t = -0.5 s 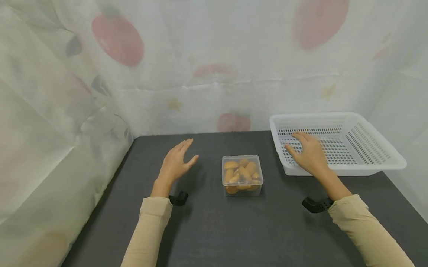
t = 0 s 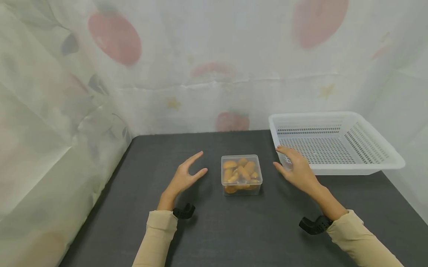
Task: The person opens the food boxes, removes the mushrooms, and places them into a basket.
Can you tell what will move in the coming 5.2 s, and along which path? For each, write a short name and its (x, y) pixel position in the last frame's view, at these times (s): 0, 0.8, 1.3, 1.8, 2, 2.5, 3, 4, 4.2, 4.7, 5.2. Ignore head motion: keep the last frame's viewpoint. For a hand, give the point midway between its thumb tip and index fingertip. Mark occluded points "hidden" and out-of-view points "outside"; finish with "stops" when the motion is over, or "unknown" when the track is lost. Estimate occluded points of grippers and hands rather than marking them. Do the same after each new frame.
clear hinged food box lid: (241, 169) (241, 169) (240, 170) (239, 169) (239, 170) (239, 170) (238, 169) (238, 163) stops
left hand: (200, 162) (220, 174) (222, 172) (222, 173) (222, 173) (221, 173) (222, 172) (219, 171) stops
right hand: (272, 158) (242, 181) (237, 182) (235, 180) (235, 181) (235, 181) (234, 179) (235, 171) (236, 169) (243, 167) (256, 175)

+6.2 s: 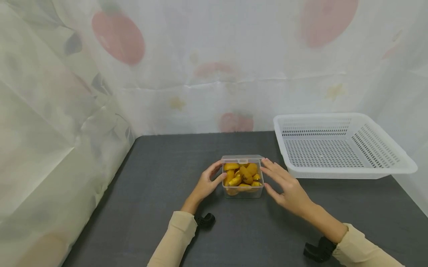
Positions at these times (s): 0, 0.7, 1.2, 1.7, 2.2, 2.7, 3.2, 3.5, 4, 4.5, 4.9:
clear hinged food box lid: (242, 159) (242, 152) (242, 147) (241, 145) stops
right hand: (258, 177) (258, 162) (255, 151) (252, 142) (250, 137) (247, 135) (247, 134) (249, 133) (252, 136) (252, 150) (250, 161)

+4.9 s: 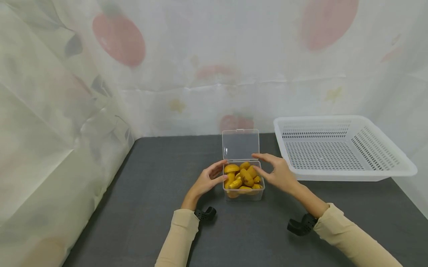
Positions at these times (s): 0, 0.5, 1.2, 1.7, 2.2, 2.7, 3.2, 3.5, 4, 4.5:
yellow mushroom: (246, 177) (246, 176) (246, 176) (248, 172) (249, 169) (254, 162) (267, 156) (278, 152) (297, 151) (298, 163)
right hand: (249, 163) (244, 177) (242, 178) (244, 174) (246, 170) (251, 164) (264, 158) (276, 153) (294, 151) (295, 154)

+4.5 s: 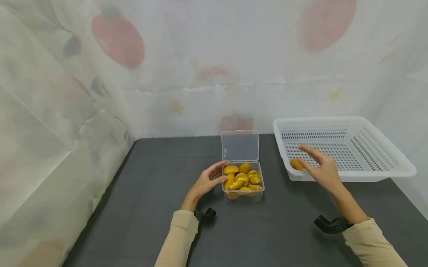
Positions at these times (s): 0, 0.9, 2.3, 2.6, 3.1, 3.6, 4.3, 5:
yellow mushroom: (239, 182) (239, 182) (238, 183) (236, 184) (238, 183) (240, 179) (245, 168) (251, 167)
right hand: (295, 155) (269, 169) (231, 185) (230, 186) (232, 183) (235, 175) (243, 163) (252, 162)

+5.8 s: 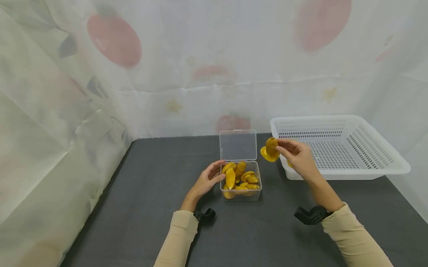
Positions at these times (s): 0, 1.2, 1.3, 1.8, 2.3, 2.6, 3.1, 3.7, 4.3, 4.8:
yellow mushroom: (270, 150) (288, 146) stops
right hand: (273, 145) (290, 132) (289, 133) (278, 145) (263, 156) (253, 164) (237, 177) (227, 178) (227, 175) (230, 172)

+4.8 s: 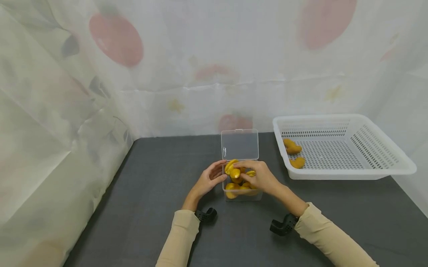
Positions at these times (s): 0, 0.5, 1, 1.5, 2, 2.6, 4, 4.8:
yellow mushroom: (233, 169) (235, 168) (242, 161) (256, 155) (273, 151) (294, 151) (308, 167) (308, 167)
right hand: (232, 172) (235, 171) (243, 165) (257, 158) (276, 155) (296, 155) (312, 156) (288, 162)

